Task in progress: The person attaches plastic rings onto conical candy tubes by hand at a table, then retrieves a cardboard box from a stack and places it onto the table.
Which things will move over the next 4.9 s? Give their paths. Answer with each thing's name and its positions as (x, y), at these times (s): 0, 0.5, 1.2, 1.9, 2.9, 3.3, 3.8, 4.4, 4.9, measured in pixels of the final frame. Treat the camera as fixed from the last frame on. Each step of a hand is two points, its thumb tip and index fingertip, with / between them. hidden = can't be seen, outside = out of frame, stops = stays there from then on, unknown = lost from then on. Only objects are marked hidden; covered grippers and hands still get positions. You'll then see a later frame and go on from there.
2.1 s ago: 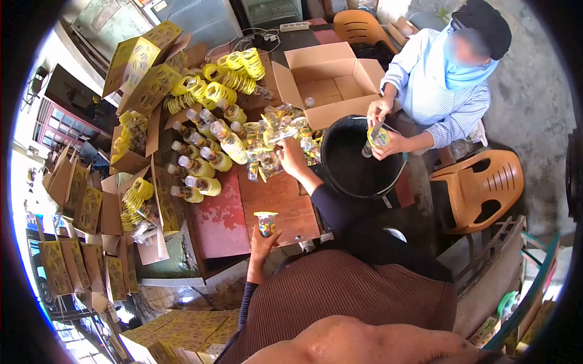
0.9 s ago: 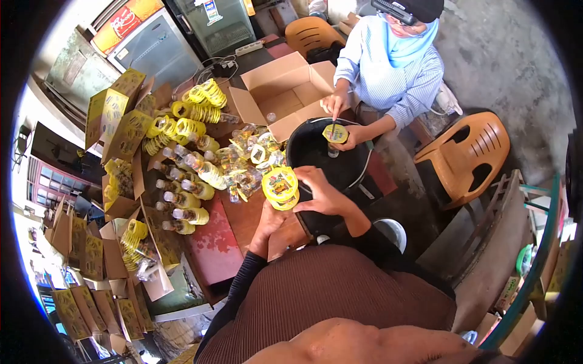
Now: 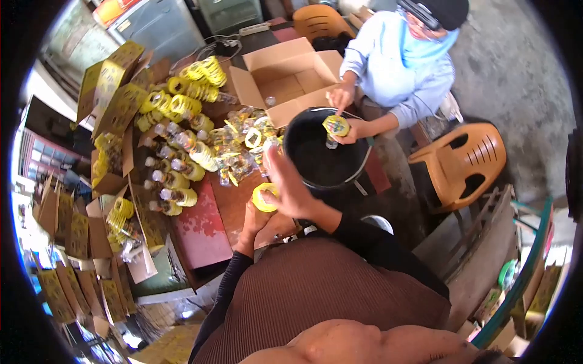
stack of clear yellow-rimmed cups: (265, 199) (255, 214) (245, 230) (255, 200) (271, 208) (261, 206) (273, 206) (269, 210) (266, 210)
clear cup with yellow rim: hidden hidden (266, 137) (272, 190) (268, 191) (271, 185) (277, 190) hidden hidden
left hand: (276, 202)/(270, 188) (268, 214)/(256, 205) (259, 228)/(246, 222) (269, 206)/(265, 186) (281, 217)/(277, 198) (274, 215)/(270, 192) (287, 211)/(282, 191) (278, 214)/(278, 201) (277, 216)/(272, 197)
right hand: (262, 191)/(269, 151) (243, 178)/(241, 175) (263, 155)/(262, 140) (279, 200)/(283, 188) (281, 198)/(269, 192) (286, 191)/(281, 185) (290, 204)/(279, 197) (265, 222)/(258, 188) (263, 222)/(256, 185)

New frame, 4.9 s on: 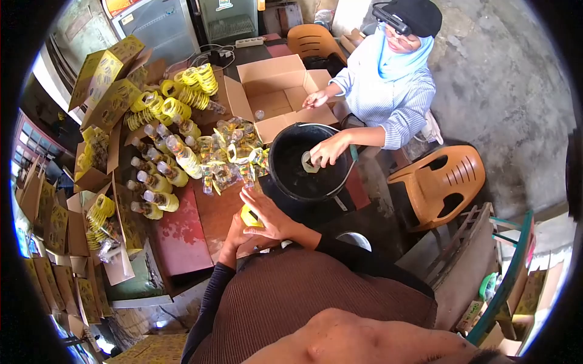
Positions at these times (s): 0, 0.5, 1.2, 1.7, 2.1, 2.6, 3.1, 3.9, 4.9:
stack of clear yellow-rimmed cups: (251, 217) (277, 207) (305, 212) (295, 204) (266, 199) (259, 199) (246, 202) (246, 221) (232, 222)
clear cup with yellow rim: hidden hidden (234, 152) (218, 151) (254, 175) (264, 182) hidden hidden hidden
left hand: (261, 224)/(256, 206) (276, 225)/(279, 197) (242, 156)/(235, 150) (221, 163)/(220, 160) (242, 184)/(246, 177) (270, 214)/(251, 173) (259, 208)/(250, 186) (257, 222)/(247, 208) (246, 222)/(234, 209)
right hand: (247, 228)/(243, 191) (271, 217)/(279, 183) (297, 221)/(310, 191) (287, 215)/(303, 187) (261, 209)/(272, 177) (253, 208)/(264, 171) (245, 219)/(243, 181) (241, 213)/(235, 198) (255, 172)/(259, 154)

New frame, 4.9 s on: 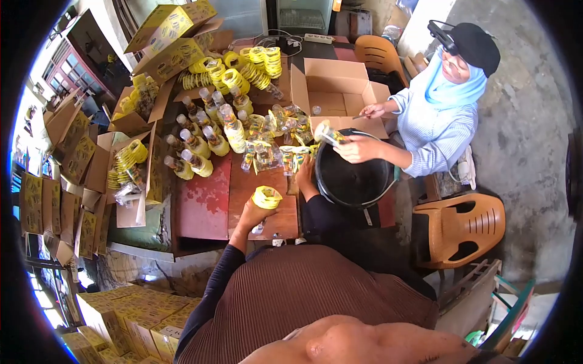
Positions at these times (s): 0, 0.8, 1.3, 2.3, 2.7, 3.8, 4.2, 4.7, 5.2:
stack of clear yellow-rimmed cups: (264, 203) (285, 196) (294, 192) (254, 222) (245, 222) (296, 187) (296, 197) (302, 195) (295, 197)
clear cup with yellow rim: (302, 157) (300, 175) (310, 183) hidden hidden hidden hidden hidden hidden
clear cup with yellow rim: hidden hidden hidden (296, 138) (294, 144) (318, 168) hidden hidden hidden
left hand: (278, 207)/(271, 192) (295, 203)/(292, 182) (303, 202)/(301, 177) (266, 228)/(257, 212) (259, 225)/(250, 212) (306, 201)/(306, 175) (306, 206)/(306, 181) (315, 206)/(314, 193) (309, 206)/(306, 197)
right hand: (299, 163)/(308, 148) (294, 195)/(317, 159) (429, 174)/(459, 162) (287, 142)/(297, 132) (288, 146)/(301, 137) (356, 177)/(382, 138) (296, 192)/(300, 166) (324, 190)/(319, 182) (315, 189)/(312, 185)

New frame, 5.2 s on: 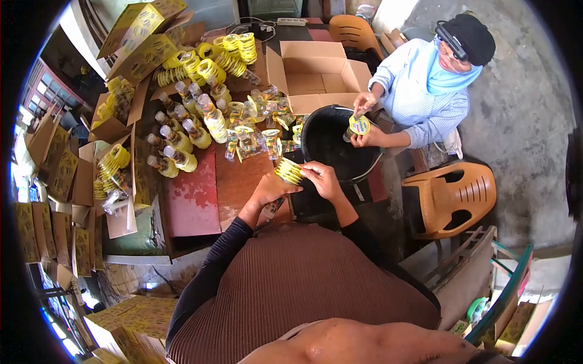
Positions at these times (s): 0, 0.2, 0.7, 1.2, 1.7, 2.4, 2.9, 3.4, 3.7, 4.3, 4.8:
stack of clear yellow-rimmed cups: (284, 179) (277, 182) (270, 186) (273, 192) (250, 208) (247, 198) (271, 173) (299, 175) (280, 190) (249, 199) (249, 199)
clear cup with yellow rim: hidden hidden hidden hidden hidden (278, 156) (302, 139) (314, 162) hidden hidden hidden
clear cup with yellow rim: hidden hidden hidden hidden hidden hidden hidden (294, 145) (294, 145) (282, 156) (267, 179)
left hand: (299, 187)/(295, 178) (292, 189)/(288, 180) (283, 191)/(282, 178) (285, 199)/(280, 183) (264, 213)/(254, 200) (259, 201)/(251, 188) (280, 181)/(268, 159) (304, 185)/(301, 159) (287, 196)/(284, 175) (257, 205)/(249, 190) (257, 204)/(250, 189)
right hand: (303, 168)/(300, 165) (294, 172)/(293, 169) (316, 148)/(331, 127) (287, 160)/(288, 145) (285, 151)/(284, 135) (282, 152)/(278, 145) (299, 146)/(314, 119) (435, 162)/(462, 143) (280, 185)/(280, 161) (283, 159)/(282, 145) (280, 181)/(279, 167)

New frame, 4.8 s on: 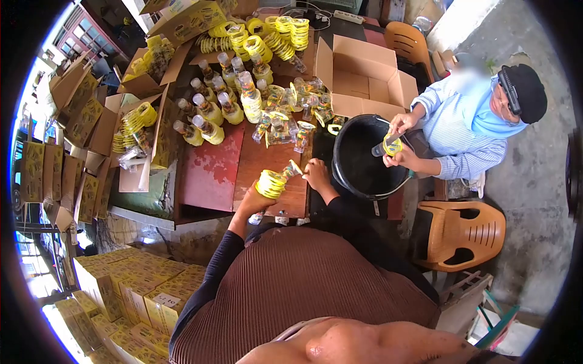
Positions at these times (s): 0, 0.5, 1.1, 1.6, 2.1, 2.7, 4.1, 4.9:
stack of clear yellow-rimmed cups: (269, 188) (258, 192) (286, 183) (303, 186) (280, 192) (255, 207) (296, 177) (309, 173)
clear cup with yellow rim: (291, 171) (279, 167) (312, 153) (317, 171) hidden hidden hidden hidden
left hand: (275, 196)/(272, 179) (268, 199)/(263, 185) (295, 194)/(293, 170) (308, 197)/(311, 170) (287, 200)/(285, 179) (266, 213)/(262, 200) (302, 188)/(304, 161) (314, 187)/(306, 155)
right hand: (303, 176)/(306, 162) (284, 162)/(288, 156) (334, 155)/(332, 148) (365, 170)/(375, 149) (282, 180)/(280, 161) (299, 133)/(309, 116) (305, 166)/(313, 142) (315, 168)/(323, 154)

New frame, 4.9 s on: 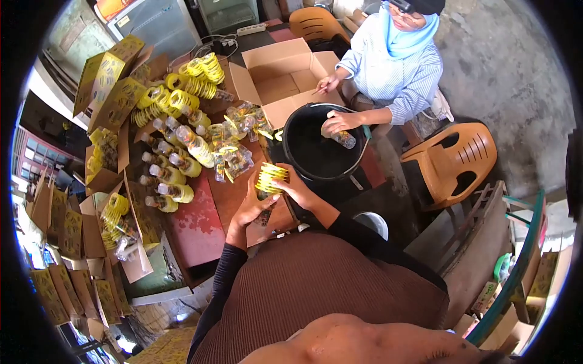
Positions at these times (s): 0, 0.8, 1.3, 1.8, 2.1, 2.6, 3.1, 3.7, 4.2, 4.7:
stack of clear yellow-rimmed cups: (271, 186) (294, 177) (297, 174) (298, 173) (298, 173) (300, 173) (301, 172) (300, 167) (300, 168) (255, 174)
left hand: (279, 195)/(261, 171) (282, 198)/(280, 176) (287, 195)/(284, 173) (288, 192)/(286, 168) (289, 192)/(286, 168) (289, 193)/(287, 168) (290, 193)/(287, 167) (285, 182)/(277, 165) (285, 181)/(277, 169) (256, 174)/(254, 163)
right hand: (273, 178)/(275, 163) (320, 167)/(317, 164) (320, 165)/(319, 161) (322, 164)/(321, 161) (322, 164)/(321, 162) (319, 166)/(319, 162) (316, 167)/(319, 162) (322, 165)/(323, 160) (322, 163)/(325, 144) (284, 181)/(290, 162)

